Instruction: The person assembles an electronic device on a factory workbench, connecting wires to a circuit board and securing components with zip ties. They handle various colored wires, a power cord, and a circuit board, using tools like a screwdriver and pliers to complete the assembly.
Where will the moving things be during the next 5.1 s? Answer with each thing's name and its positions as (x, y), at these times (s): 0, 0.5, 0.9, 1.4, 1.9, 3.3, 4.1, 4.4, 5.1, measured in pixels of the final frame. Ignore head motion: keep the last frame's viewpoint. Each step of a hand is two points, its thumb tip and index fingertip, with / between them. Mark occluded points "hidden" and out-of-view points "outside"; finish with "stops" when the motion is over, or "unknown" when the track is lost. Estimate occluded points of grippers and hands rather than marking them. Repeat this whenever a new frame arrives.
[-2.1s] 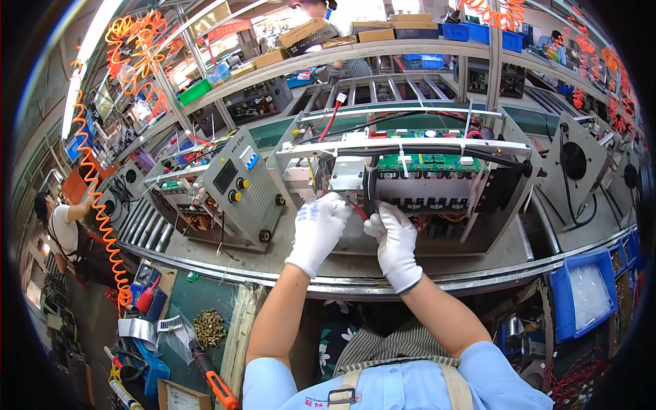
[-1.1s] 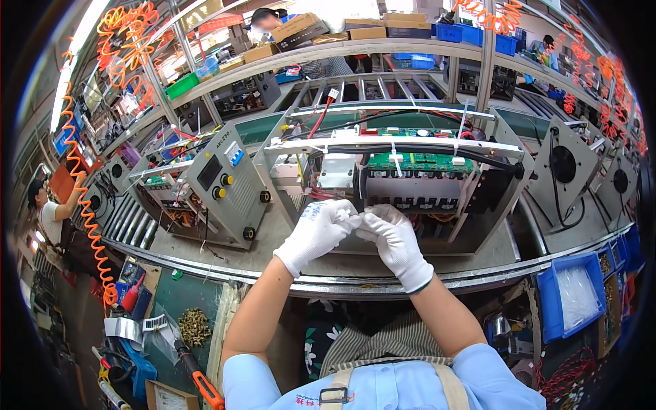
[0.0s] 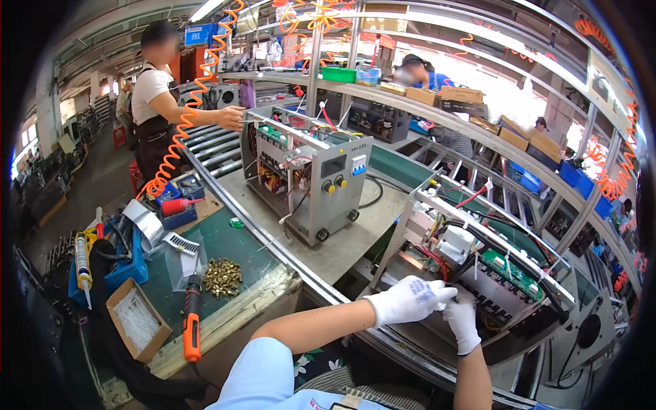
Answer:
white zip tie: hidden hidden hidden (445, 338) (441, 298) hidden (443, 302) stops
left hand: (438, 307)/(455, 291) (444, 285)/(433, 286) (403, 355)/(411, 351) (383, 304)/(387, 291) (425, 297)/(443, 288) (425, 294)/(425, 291) (433, 303)/(430, 299) (433, 301)/(432, 295) (431, 297)/(427, 288)
right hand: (443, 293)/(441, 296) (441, 284)/(446, 281) (406, 354)/(410, 345) (453, 339)/(449, 343) (426, 310)/(435, 300) (450, 293)/(445, 293) (446, 308)/(444, 299) (447, 305)/(447, 299) (435, 310)/(437, 305)

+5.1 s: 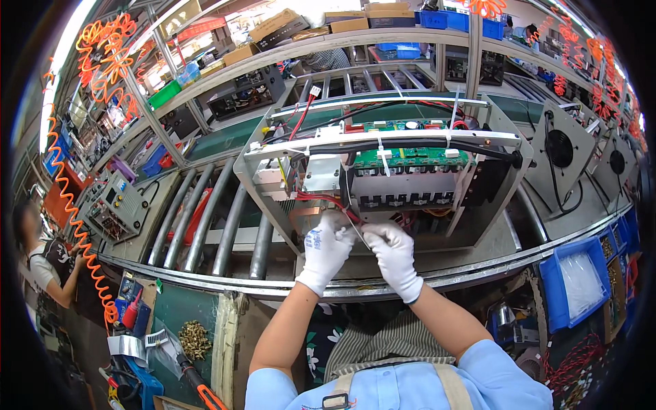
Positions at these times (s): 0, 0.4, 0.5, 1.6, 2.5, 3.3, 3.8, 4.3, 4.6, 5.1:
open grey welder chassis with zip-tied wiring: (384, 172) (384, 172) (384, 172) (370, 184) (363, 243) (381, 261) (370, 178) (362, 165) (377, 170) (403, 169)
grey pallet board: (420, 256) (420, 256) (420, 256) (420, 256) (420, 256) (420, 256) (420, 256) (420, 256) (398, 241) (400, 253)
white zip tie: (358, 232) (354, 231) (354, 233) (327, 228) stops
left hand: (353, 229)/(342, 223) (350, 241)/(358, 225) (355, 235)/(359, 224) (216, 170)/(210, 162) (200, 212)/(202, 202) (182, 291)/(177, 277) (241, 226)/(240, 201) (297, 288)/(311, 282) (372, 276)/(371, 260) (267, 253)/(272, 247)
right hand: (365, 239)/(363, 233) (364, 243)/(369, 224) (361, 240)/(365, 224) (513, 146)/(515, 129) (541, 270)/(546, 237) (519, 332)/(537, 292) (506, 143)/(502, 124) (435, 170)/(474, 128) (435, 161)/(462, 123) (547, 150)/(550, 133)

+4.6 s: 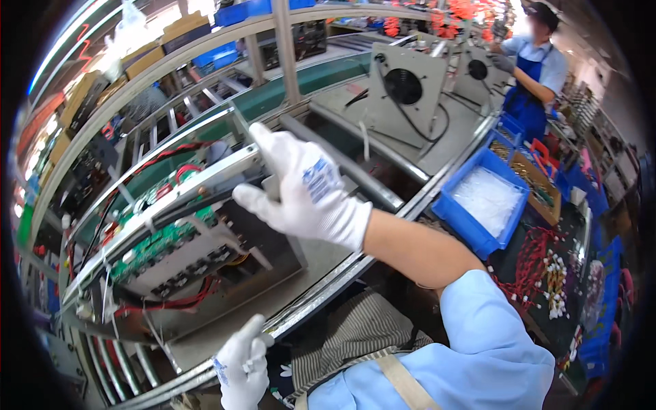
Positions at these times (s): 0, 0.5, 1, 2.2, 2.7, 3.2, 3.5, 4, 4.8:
open grey welder chassis with zip-tied wiring: (184, 241) (253, 184) (305, 155) (214, 186) (78, 343) stops
open grey welder chassis with rear fan: (407, 92) (407, 92) (407, 92) (407, 92) (419, 91) (410, 85) (414, 82) (411, 84) (306, 121)
black power cord: (412, 123) (412, 123) (412, 123) (412, 123) (412, 123) (412, 123) (412, 123) (412, 123) (251, 245)
grey pallet board: (256, 292) (290, 270) (307, 246) (259, 298) (108, 316) stops
grey pallet board: (405, 128) (405, 128) (405, 128) (405, 128) (405, 128) (404, 109) (414, 100) (411, 106) (390, 189)
white-sleeved red wire: (364, 140) (364, 140) (364, 140) (364, 140) (364, 140) (364, 140) (370, 147) (365, 137) (220, 246)
left hand: (254, 339)/(247, 319) (170, 349)/(170, 339) (200, 240)/(209, 245) (39, 291)/(34, 270) (158, 337)/(148, 306) (339, 162)/(344, 169) (368, 145)/(376, 149) (351, 117)/(366, 125) (184, 216)/(209, 213)
right hand: (245, 190)/(260, 127) (393, 97)/(392, 78) (440, 91)/(441, 78) (299, 147)/(323, 105) (443, 85)/(454, 87) (434, 86)/(435, 96) (436, 88)/(438, 99) (431, 90)/(432, 101) (254, 222)/(261, 187)

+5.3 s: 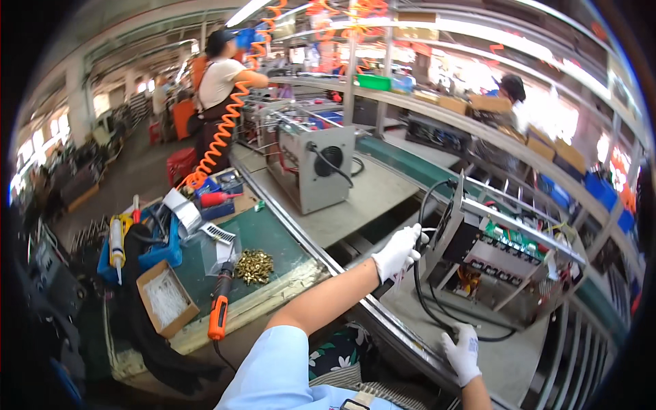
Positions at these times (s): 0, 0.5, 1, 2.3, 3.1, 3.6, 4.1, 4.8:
open grey welder chassis with rear fan: (502, 256) (477, 237) (478, 237) (487, 249) (488, 242) (483, 246) (479, 246) (476, 239)
black power cord: (425, 307) (426, 303) (435, 310) (445, 308) (460, 311) (495, 292) (532, 267) (448, 134)
grey pallet board: (472, 333) (452, 313) (447, 317) stops
white-sleeved red wire: (415, 254) (369, 227) stops
left hand: (417, 227)/(424, 241) (424, 214)/(423, 214) (480, 290)/(473, 283) (492, 280)/(474, 260) (499, 244)/(478, 227) (504, 238)/(484, 220) (500, 216)/(481, 200) (294, 132)/(302, 153)
right hand: (444, 338)/(456, 327) (459, 334)/(466, 331) (460, 335)/(467, 332) (495, 322)/(499, 322) (524, 329)/(519, 332) unknown

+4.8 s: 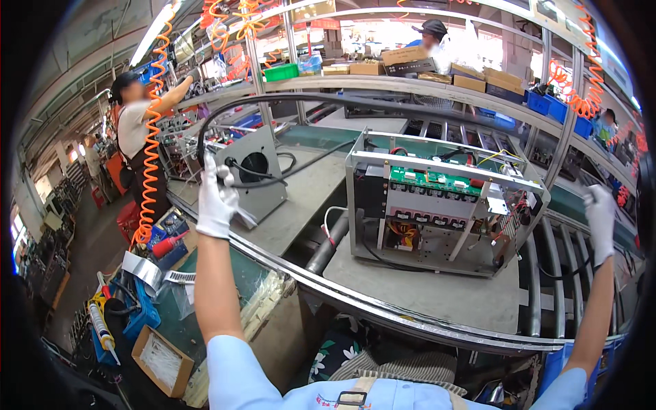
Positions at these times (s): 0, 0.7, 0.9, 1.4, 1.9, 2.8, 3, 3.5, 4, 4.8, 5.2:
black power cord: (359, 102) (369, 227) (364, 229) (342, 232) (330, 268) (367, 272) (378, 269) (388, 273) (363, 292) (394, 274) (402, 282)
white zip tie: hidden hidden hidden hidden hidden hidden hidden hidden hidden (350, 314) (386, 292)
left hand: (206, 157)/(221, 174) (357, 266)/(354, 257) (329, 252)/(328, 239) (281, 225)/(285, 219) (320, 282)/(323, 272) (342, 273)/(349, 236) (359, 260)/(356, 243) (359, 272)/(360, 253) (381, 320)/(395, 306) (319, 295)/(325, 283) (380, 309)/(384, 302)
right hand: (588, 192)/(586, 191) (401, 231)/(413, 228) (421, 238)/(426, 234) (399, 297)/(403, 287) (332, 283)/(298, 248) (368, 312)/(363, 298) (384, 309)/(378, 295) (382, 293)/(387, 278) (375, 312)/(367, 305) (408, 298)/(403, 294) (399, 303)/(405, 272)

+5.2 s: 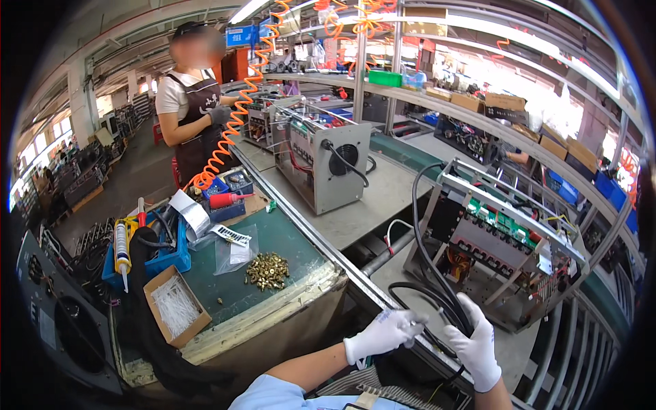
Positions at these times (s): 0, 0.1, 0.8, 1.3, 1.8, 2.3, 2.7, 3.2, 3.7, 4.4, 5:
black power cord: (453, 310) (451, 314) (455, 297) (456, 296) (460, 291) (454, 287) (457, 289) (442, 294) (426, 327) (352, 219) (515, 145)
white zip tie: (430, 316) hidden hidden hidden hidden (459, 297) (460, 297) (461, 287) (425, 322) (330, 276) (513, 171)
left hand: (421, 329)/(424, 325) (427, 323)/(435, 317) (433, 315)/(432, 310) (435, 309)/(436, 300) (442, 300)/(452, 296) (449, 306)/(447, 310) (451, 305)/(449, 310) (454, 295)/(451, 277) (432, 309)/(432, 310) (353, 251)/(350, 242) (509, 146)/(513, 137)
right hand: (444, 328)/(458, 301) (444, 331)/(465, 295) (449, 318)/(460, 285) (448, 318)/(467, 276) (470, 304)/(464, 281) (466, 305)/(462, 279) (467, 306)/(465, 280) (443, 314)/(447, 294) (422, 342)/(433, 298) (496, 335)/(508, 317) (527, 320)/(549, 306)

